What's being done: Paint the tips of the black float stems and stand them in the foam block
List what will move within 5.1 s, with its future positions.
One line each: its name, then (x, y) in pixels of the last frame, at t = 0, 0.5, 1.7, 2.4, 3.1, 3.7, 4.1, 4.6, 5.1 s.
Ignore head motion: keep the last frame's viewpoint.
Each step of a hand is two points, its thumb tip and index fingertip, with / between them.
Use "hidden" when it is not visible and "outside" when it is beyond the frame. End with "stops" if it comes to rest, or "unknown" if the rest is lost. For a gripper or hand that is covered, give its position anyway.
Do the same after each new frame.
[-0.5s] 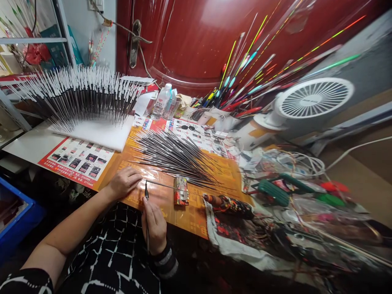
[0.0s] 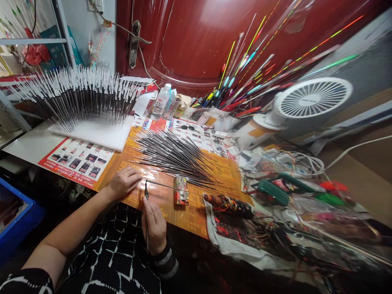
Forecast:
thin dark paintbrush: (147, 217) (150, 223) (152, 225) (191, 246) (200, 213) (199, 208) (183, 231) (180, 227) (180, 226)
black float stem: hidden hidden hidden (169, 171) (155, 176) (156, 176) (158, 180) stops
left hand: (141, 180)/(143, 179) (138, 174)/(139, 175) (134, 137)/(134, 137) (149, 161)/(148, 164) (137, 172)/(137, 171) (137, 175)/(140, 172) (137, 176)/(141, 175) stops
right hand: (146, 211)/(145, 200) (146, 215)/(144, 206) (148, 215)/(147, 207) (183, 227)/(187, 218) (195, 207)/(205, 195) (194, 204)/(207, 192) (178, 218)/(183, 210) (175, 215)/(180, 206) (175, 214)/(180, 204)

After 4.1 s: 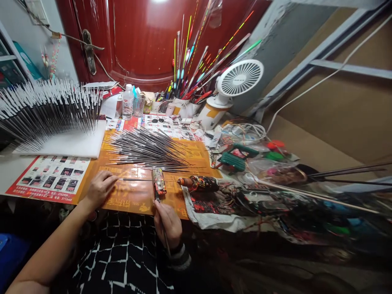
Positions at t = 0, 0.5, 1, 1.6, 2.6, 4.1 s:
thin dark paintbrush: (162, 222) (159, 219) (160, 218) (163, 222) (130, 217) (136, 218)
black float stem: (135, 180) (135, 180) (136, 180) (135, 180) (136, 182) (79, 120)
left hand: (115, 182)/(119, 179) (114, 181)/(119, 178) (115, 181)/(119, 178) (116, 181)/(120, 178) (117, 184)/(120, 181) (66, 109)/(73, 112)
right hand: (158, 211)/(158, 202) (155, 209)/(155, 200) (156, 208)/(155, 198) (156, 211)/(156, 203) (129, 210)/(124, 202) (132, 216)/(127, 208)

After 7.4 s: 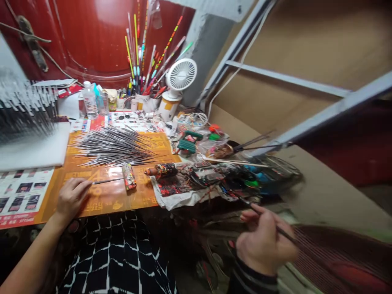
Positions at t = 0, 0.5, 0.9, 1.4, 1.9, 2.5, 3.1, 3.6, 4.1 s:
thin dark paintbrush: (273, 226) (159, 228) (136, 220) (109, 221) (101, 224) (101, 224) (102, 226) (131, 215) (129, 214)
right hand: (265, 211)/(252, 206) (152, 219)/(147, 211) (132, 215)/(126, 207) (108, 217)/(100, 209) (101, 219)/(92, 210) (100, 219)/(92, 210) (102, 221)/(93, 213) (128, 210)/(124, 202) (127, 209)/(123, 200)

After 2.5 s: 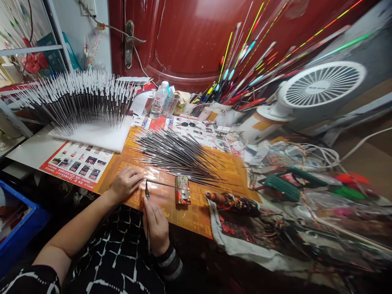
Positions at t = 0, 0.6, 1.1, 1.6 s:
thin dark paintbrush: (148, 217) (150, 219) (183, 227) (181, 224)
right hand: (145, 211)/(145, 200) (147, 214)/(147, 204) (178, 219)/(180, 210) (176, 217)/(179, 207)

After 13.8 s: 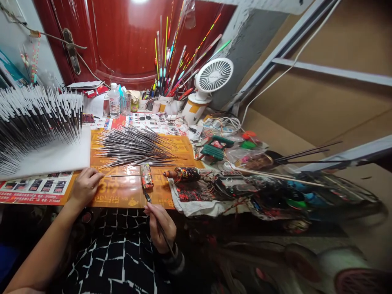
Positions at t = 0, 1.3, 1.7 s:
thin dark paintbrush: (159, 225) (119, 216) (119, 215)
left hand: (101, 177)/(105, 177) (108, 182)/(111, 181) (108, 182)/(111, 182)
right hand: (153, 214)/(148, 205) (118, 211)/(112, 200) (118, 210)/(112, 200)

